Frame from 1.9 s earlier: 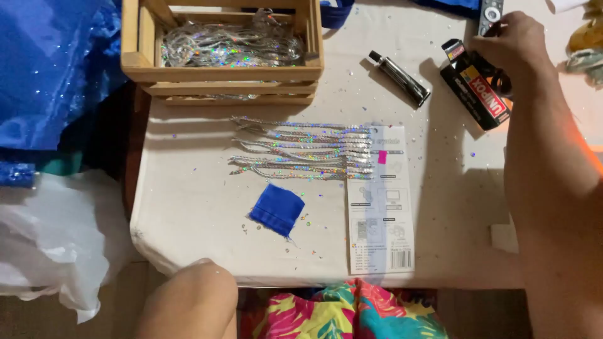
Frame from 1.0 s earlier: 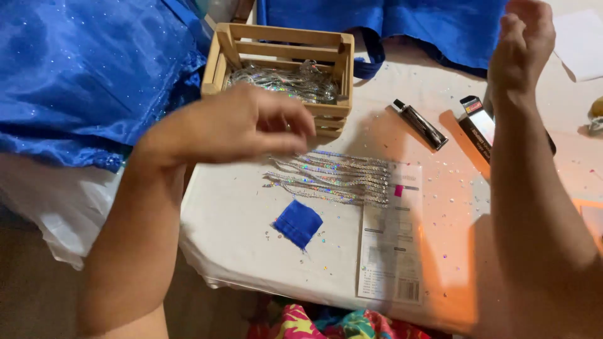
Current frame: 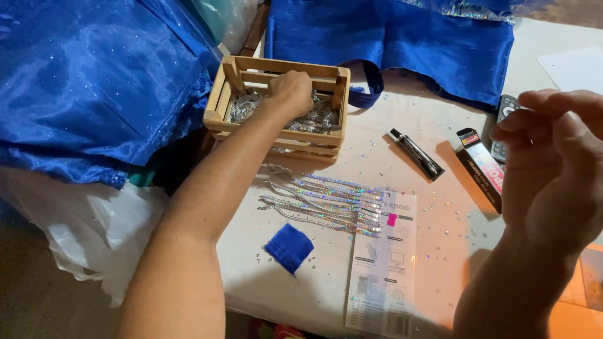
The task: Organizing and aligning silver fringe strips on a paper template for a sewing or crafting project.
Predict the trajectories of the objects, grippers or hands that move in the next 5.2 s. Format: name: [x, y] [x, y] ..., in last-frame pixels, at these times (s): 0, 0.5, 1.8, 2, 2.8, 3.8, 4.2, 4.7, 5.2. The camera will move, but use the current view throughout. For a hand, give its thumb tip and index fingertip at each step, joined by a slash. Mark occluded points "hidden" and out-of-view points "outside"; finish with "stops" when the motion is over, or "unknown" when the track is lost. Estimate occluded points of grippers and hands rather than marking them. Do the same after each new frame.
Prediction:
silver sequin strip: hidden [307, 95] [332, 243] [340, 242] [340, 235] [304, 232] [305, 231] [306, 230] [295, 228]
left hand: [307, 104]/[304, 100] [304, 96]/[303, 97] [360, 252]/[362, 251] [365, 253]/[367, 251] [361, 237]/[366, 231] [366, 235]/[374, 235] [364, 236]/[376, 234] [364, 234]/[375, 235] [358, 233]/[364, 227]
right hand: [564, 117]/[544, 105] [544, 122]/[537, 102] [393, 237]/[393, 225] [394, 255]/[405, 241] [387, 247]/[405, 237] [384, 240]/[402, 234] [407, 251]/[415, 254] [398, 256]/[398, 261] [394, 254]/[389, 255]

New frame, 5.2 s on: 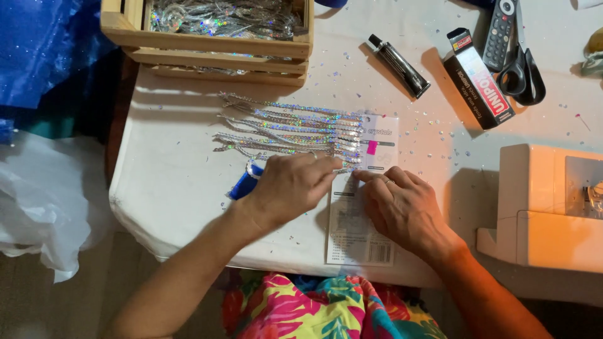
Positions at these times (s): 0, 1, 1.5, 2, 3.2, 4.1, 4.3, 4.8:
silver sequin strip: [256, 175] [280, 167] stops
silver sequin strip: hidden hidden hidden hidden outside [274, 177] stops
left hand: [331, 173]/[337, 164] [207, 118]/[198, 116] [253, 8]/[266, 10] [267, 23]/[262, 14] outside [348, 178]/[356, 175] [345, 177]/[353, 173] [344, 180]/[349, 181]
right hand: [372, 191]/[367, 193] [374, 205]/[370, 198] [390, 199]/[389, 204] [402, 186]/[408, 192] [395, 177]/[402, 169] [378, 190]/[389, 186] [378, 190]/[386, 189] [377, 189]/[384, 192]

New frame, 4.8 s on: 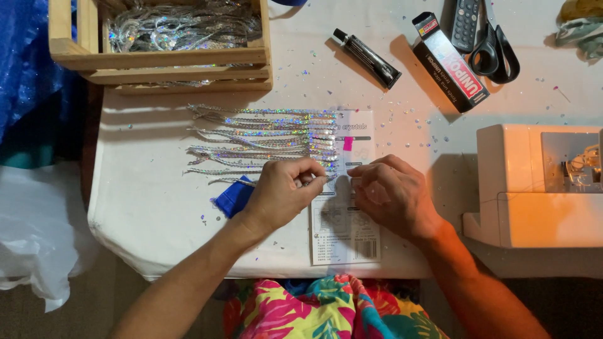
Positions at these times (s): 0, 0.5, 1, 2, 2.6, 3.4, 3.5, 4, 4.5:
silver sequin strip: hidden hidden hidden hidden hidden hidden hidden [143, 15] [33, 10]
left hand: [321, 178]/[326, 179] [318, 177]/[321, 178] [317, 175]/[319, 178] [231, 152]/[225, 157] outside/[160, 7] [195, 18]/[193, 16] [194, 19]/[188, 16] outside outside
right hand: [354, 184]/[360, 187] [357, 193]/[352, 193] [358, 193]/[350, 198] [345, 196]/[337, 199] [350, 199]/[344, 200] [355, 194]/[348, 201] [354, 194]/[348, 201] [356, 191]/[355, 198] [372, 191]/[359, 195]

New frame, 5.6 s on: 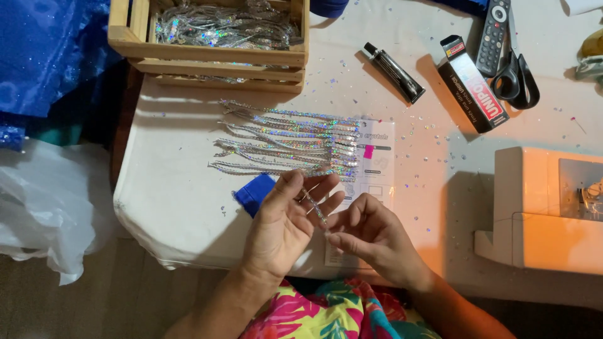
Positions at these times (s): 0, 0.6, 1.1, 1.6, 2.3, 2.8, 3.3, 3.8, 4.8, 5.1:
silver sequin strip: [315, 207] [290, 194] [285, 170] [339, 192] [347, 189] stops
left hand: [298, 178]/[298, 179] [239, 173]/[228, 154] [338, 207]/[345, 191] [338, 193]/[342, 186] [339, 192]/[342, 190] [339, 186]/[336, 189] [343, 181]/[333, 192] [338, 181]/[331, 197] stops
right hand: [335, 239]/[356, 227] [357, 203]/[374, 196] [354, 202]/[369, 191] [359, 195]/[371, 185] [364, 192]/[374, 182] [359, 190]/[375, 179] [368, 193]/[387, 196] [364, 198]/[377, 210] [369, 196]/[372, 205] [369, 197]/[369, 204]

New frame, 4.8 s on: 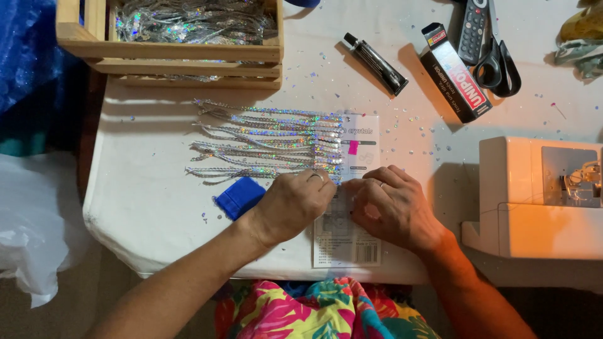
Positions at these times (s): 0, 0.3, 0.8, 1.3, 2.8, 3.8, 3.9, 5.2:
silver sequin strip: [337, 186] [336, 184] [333, 186] [276, 185] [258, 186] stops
silver sequin strip: hidden hidden hidden hidden hidden [92, 16] [124, 46] [291, 212]
left hand: [325, 181]/[319, 200] [327, 182]/[319, 198] [323, 181]/[318, 193] [255, 179]/[252, 178] [200, 11]/outside [28, 30]/[32, 26] [93, 85]/[96, 74] [312, 214]/[312, 216]
right hand: [357, 195]/[360, 205] [357, 197]/[358, 205] [351, 200]/[349, 208] [343, 198]/[346, 206] [356, 203]/[358, 214] [367, 189]/[372, 189] [364, 193]/[372, 189] [343, 194]/[356, 192]

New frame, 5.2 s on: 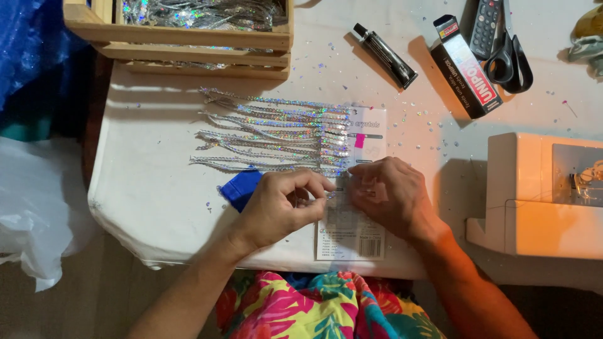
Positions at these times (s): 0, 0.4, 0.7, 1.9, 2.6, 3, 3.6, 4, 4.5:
silver sequin strip: [301, 201] [335, 196] [316, 192] [318, 185] [314, 185] [315, 185] [314, 184] [306, 182] [283, 179]
left hand: [323, 203]/[323, 206] [331, 197]/[331, 198] [335, 201]/[337, 189] [338, 186]/[345, 186] [330, 181]/[330, 186] [328, 183]/[328, 190] [328, 183]/[326, 189] [320, 178]/[316, 181] [245, 152]/[234, 149]
right hand: [353, 184]/[367, 183] [346, 210]/[366, 196] [353, 194]/[370, 205] [363, 187]/[374, 198] [362, 187]/[372, 197] [361, 191]/[369, 199] [360, 194]/[361, 203] [359, 192]/[357, 202] [353, 193]/[354, 204]

